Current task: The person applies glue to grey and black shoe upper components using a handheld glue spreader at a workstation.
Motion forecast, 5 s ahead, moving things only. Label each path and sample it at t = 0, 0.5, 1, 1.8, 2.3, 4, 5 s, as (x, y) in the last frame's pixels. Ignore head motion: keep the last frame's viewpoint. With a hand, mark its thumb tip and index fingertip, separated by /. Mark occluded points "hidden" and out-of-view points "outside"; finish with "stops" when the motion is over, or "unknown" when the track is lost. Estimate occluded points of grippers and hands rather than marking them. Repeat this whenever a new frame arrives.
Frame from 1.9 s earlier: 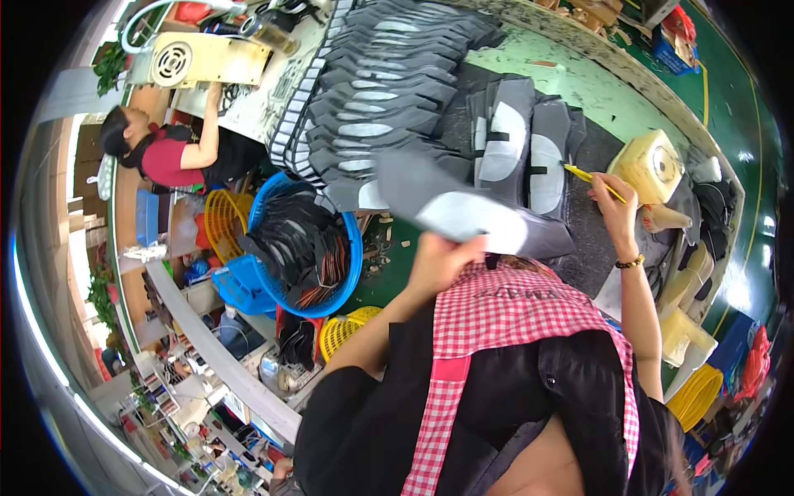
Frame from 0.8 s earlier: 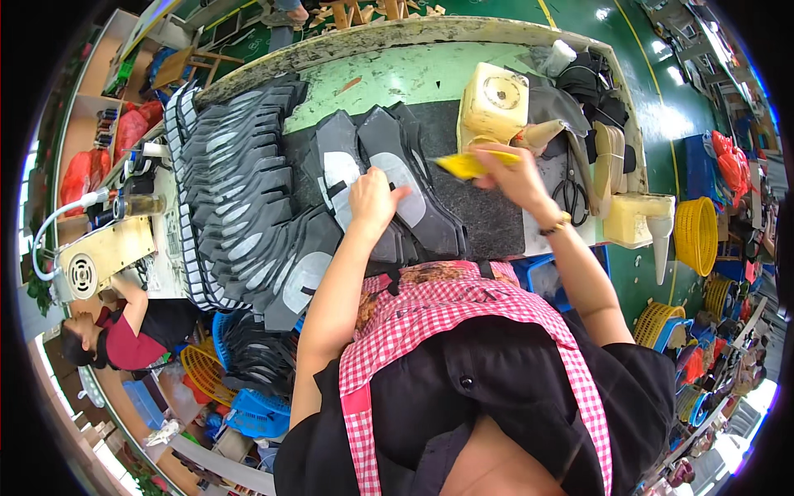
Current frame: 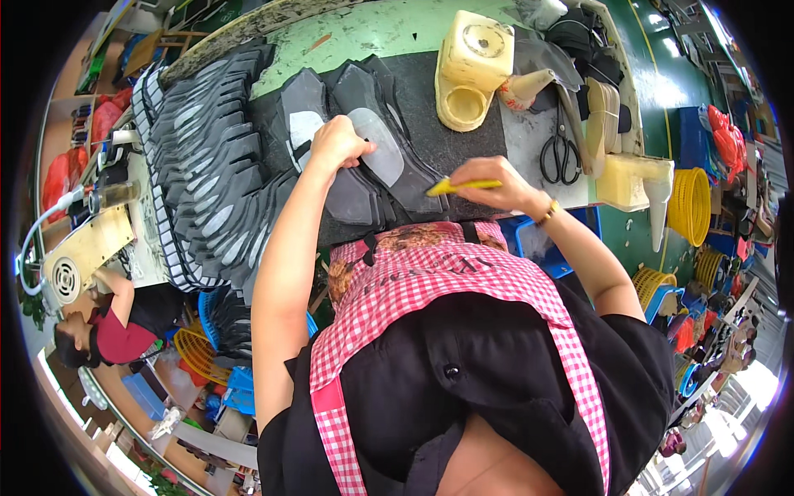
yellow glue spreader: (457, 186) (389, 70) (398, 124) (396, 94) (441, 162) (482, 119) (441, 170)
grey and black shoe upper: (380, 143) (381, 144) (352, 144) (390, 7) (390, 7) hidden hidden
left hand: (372, 147)/(355, 152) (383, 153)/(357, 145) (378, 191)/(357, 156) (385, 153)/(353, 139) (381, 143)/(355, 125) (382, 151)/(355, 138) (381, 154)/(361, 136)
right hand: (464, 193)/(457, 183) (391, 64)/(397, 67) (406, 128)/(406, 122) (396, 94)/(390, 90) (450, 172)/(446, 161) (485, 120)/(484, 111) (449, 175)/(439, 169)

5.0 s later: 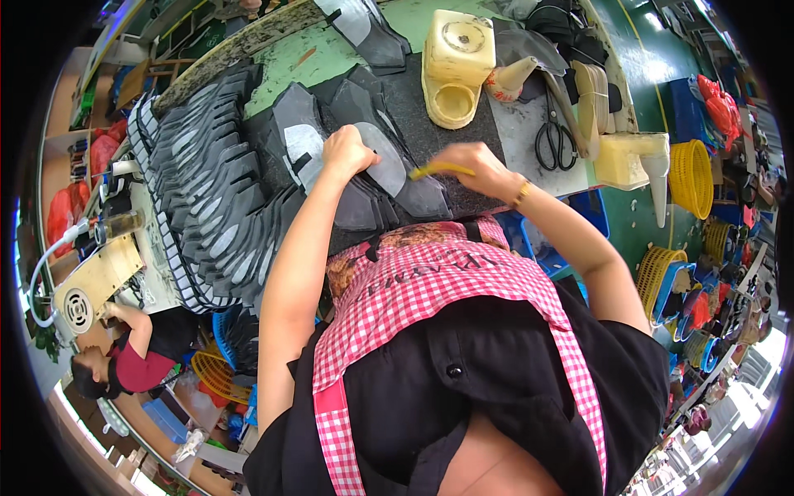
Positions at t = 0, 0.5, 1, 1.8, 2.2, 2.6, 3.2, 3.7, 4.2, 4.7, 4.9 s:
yellow glue spreader: (437, 169) (424, 113) (448, 166) (400, 137) (423, 139) (493, 135) (478, 115) (462, 101) (353, 105) (471, 114) (396, 167)
grey and black shoe upper: (385, 156) (382, 151) (383, 151) (333, 27) (343, 20) (368, 3) stops
grey and black shoe upper: (305, 149) (305, 149) (305, 149) (305, 149) (305, 149) (305, 149) (316, 164) (309, 158) (340, 159) stops
left hand: (376, 160)/(354, 145) (386, 157)/(366, 153) (379, 158)/(350, 146) (328, 38)/(321, 30) (331, 24)/(331, 23) (330, 53)/(313, 50) (332, 156)/(277, 144) (331, 147)/(288, 136) (344, 147)/(314, 135) (339, 152)/(318, 142) (341, 142)/(320, 140)
right hand: (445, 173)/(434, 168) (430, 111)/(431, 109) (449, 169)/(447, 164) (402, 138)/(402, 140) (426, 141)/(425, 139) (491, 137)/(489, 128) (482, 111)/(481, 108) (459, 101)/(461, 94) (358, 98)/(352, 100) (475, 115)/(474, 109) (412, 178)/(403, 166)

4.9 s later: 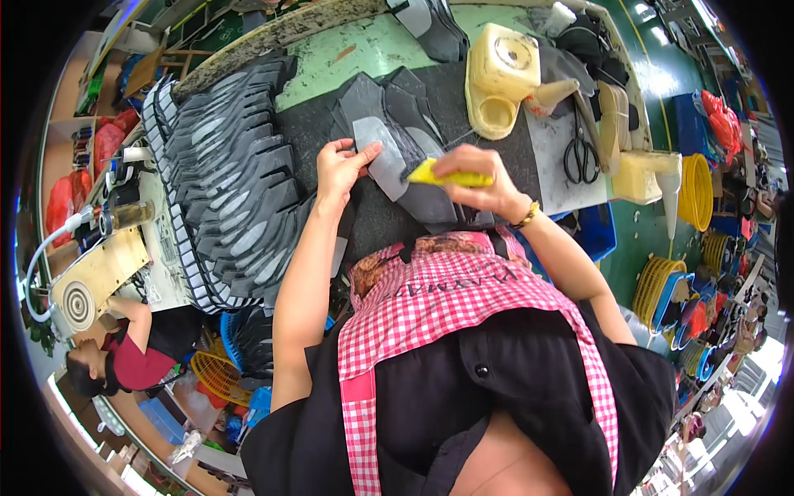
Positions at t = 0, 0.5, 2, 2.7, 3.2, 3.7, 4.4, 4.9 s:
yellow glue spreader: (442, 175) (428, 147) (506, 124) (403, 109) (410, 142) (399, 133) (497, 131) (387, 87)
grey and black shoe upper: (386, 157) (353, 169) (400, 13) (400, 13) (400, 13) (400, 13) hidden hidden
grey and black shoe upper: hidden (374, 136) (387, 168) (385, 166) (373, 171) (359, 177) (379, 26) (381, 23)
grey and black shoe upper: hidden hidden hidden hidden hidden (365, 134) (365, 134) (391, 158)
left hand: (380, 146)/(353, 143) (375, 182)/(366, 168) (385, 164)/(350, 151) (382, 164)/(364, 156) (381, 185)/(361, 174) (390, 192)/(369, 177) (371, 27)/(356, 22) (395, 166)/(359, 151)
right hand: (457, 186)/(449, 174) (436, 149)/(429, 145) (508, 128)/(508, 120) (412, 108)/(409, 106) (416, 131)/(413, 131) (400, 128)/(401, 126) (503, 134)/(502, 128) (388, 90)/(384, 86)

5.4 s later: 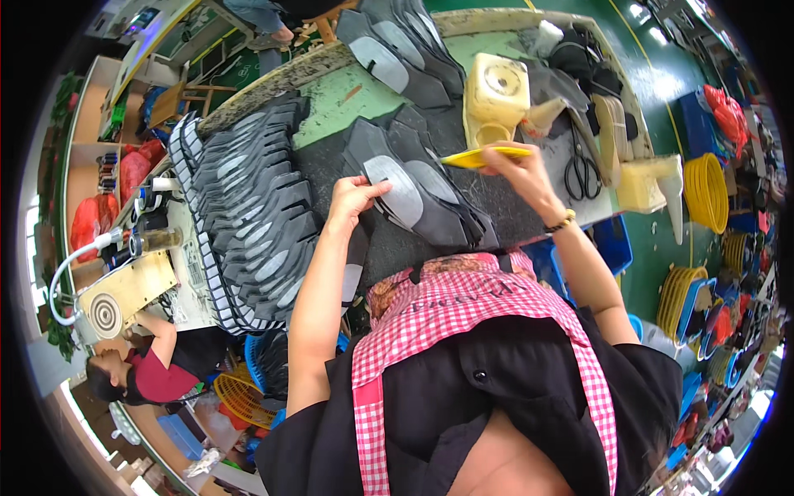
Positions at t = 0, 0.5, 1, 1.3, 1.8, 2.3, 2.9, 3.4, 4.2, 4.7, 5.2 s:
yellow glue spreader: (479, 156) (426, 149) (397, 172) (415, 166) (502, 145) (395, 136) (465, 160) (428, 169) (427, 162) (499, 153) (394, 131)
grey and black shoe upper: (398, 190) (398, 191) (383, 205) (360, 209) (374, 71) (375, 63) (375, 63) (375, 63) (375, 63) hidden hidden
grey and black shoe upper: hidden hidden hidden (385, 177) (385, 177) (395, 190) (397, 195) (396, 194) (336, 196) (358, 76) (364, 74)
left hand: (389, 184)/(383, 181) (391, 189)/(384, 183) (391, 214)/(383, 199) (392, 240)/(380, 223) (367, 69)/(362, 68) (407, 202)/(382, 197) (393, 190)/(364, 184) (393, 192)/(369, 185) (370, 228)/(346, 201) (354, 83)/(338, 84) (403, 208)/(384, 195)
right hand: (486, 158)/(481, 153) (432, 152)/(429, 153) (398, 169)/(397, 167) (418, 165)/(419, 163) (505, 147)/(507, 140) (398, 137)/(394, 130) (470, 159)/(466, 156) (434, 169)/(429, 162) (431, 162)/(432, 161) (503, 157)/(500, 147) (395, 134)/(393, 127)

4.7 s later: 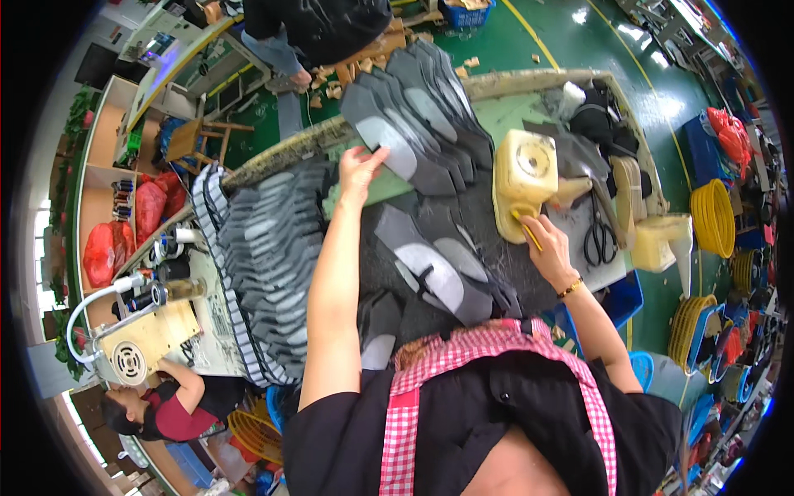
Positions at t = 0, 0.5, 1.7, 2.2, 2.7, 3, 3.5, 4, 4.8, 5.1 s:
yellow glue spreader: (525, 227) (426, 202) (429, 209) (439, 248) (493, 222) (522, 217) (460, 226) (520, 227) (456, 229) (462, 255)
grey and black shoe upper: (432, 274) (435, 276) (435, 272) (410, 289) (372, 143) (372, 151) (376, 141) stops
grey and black shoe upper: hidden hidden hidden hidden (430, 281) (430, 281) (438, 271) (433, 277) (432, 276) (406, 302)
left hand: (386, 150)/(368, 147) (433, 276)/(414, 261) (433, 275)/(423, 263) (431, 303)/(422, 286) (370, 148)/(362, 140) (346, 159)/(347, 156) (432, 267)/(411, 262) (433, 277)/(410, 271) (427, 278)/(418, 275) (425, 309)/(407, 288)
right hand: (529, 231)/(526, 222) (427, 206)/(425, 198) (428, 210)/(429, 208) (442, 247)/(440, 242) (493, 220)/(491, 210) (522, 225)/(518, 213) (463, 223)/(459, 227) (524, 242)/(521, 235) (457, 233)/(455, 230) (464, 256)/(466, 252)

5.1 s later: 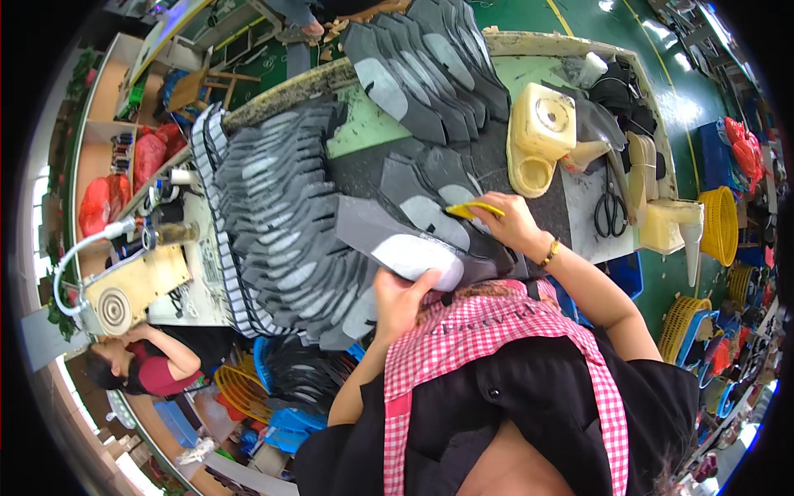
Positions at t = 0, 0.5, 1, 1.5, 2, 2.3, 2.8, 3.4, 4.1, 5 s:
yellow glue spreader: (471, 210) (548, 184) (535, 187) (500, 239) (527, 248) (472, 193) (456, 195) (552, 185) (437, 175) (506, 227)
grey and black shoe upper: (409, 253) (375, 104) (373, 96) (373, 96) (373, 96) (373, 96) (373, 96) hidden hidden hidden
grey and black shoe upper: (433, 217) (433, 217) (440, 226) (438, 232) (444, 225) (442, 227) (417, 252) (358, 106) (363, 102) (363, 102)
grey and black shoe upper: hidden hidden hidden hidden hidden hidden (429, 216) (429, 216) (441, 231) (453, 237)
left hand: (429, 264)/(410, 240) (366, 104)/(353, 95) (437, 224)/(411, 218) (441, 227)/(414, 218) (434, 221)/(418, 213) (434, 223)/(418, 213) (445, 267)/(431, 245) (352, 101)/(345, 92) (439, 223)/(423, 218) (433, 218)/(424, 215)
right hand: (474, 211)/(475, 207) (549, 188)/(548, 181) (535, 182)/(530, 171) (505, 242)/(497, 236) (530, 253)/(527, 244) (475, 187)/(470, 184) (459, 195)/(458, 194) (556, 181)/(556, 175) (438, 176)/(436, 169) (512, 234)/(511, 226)

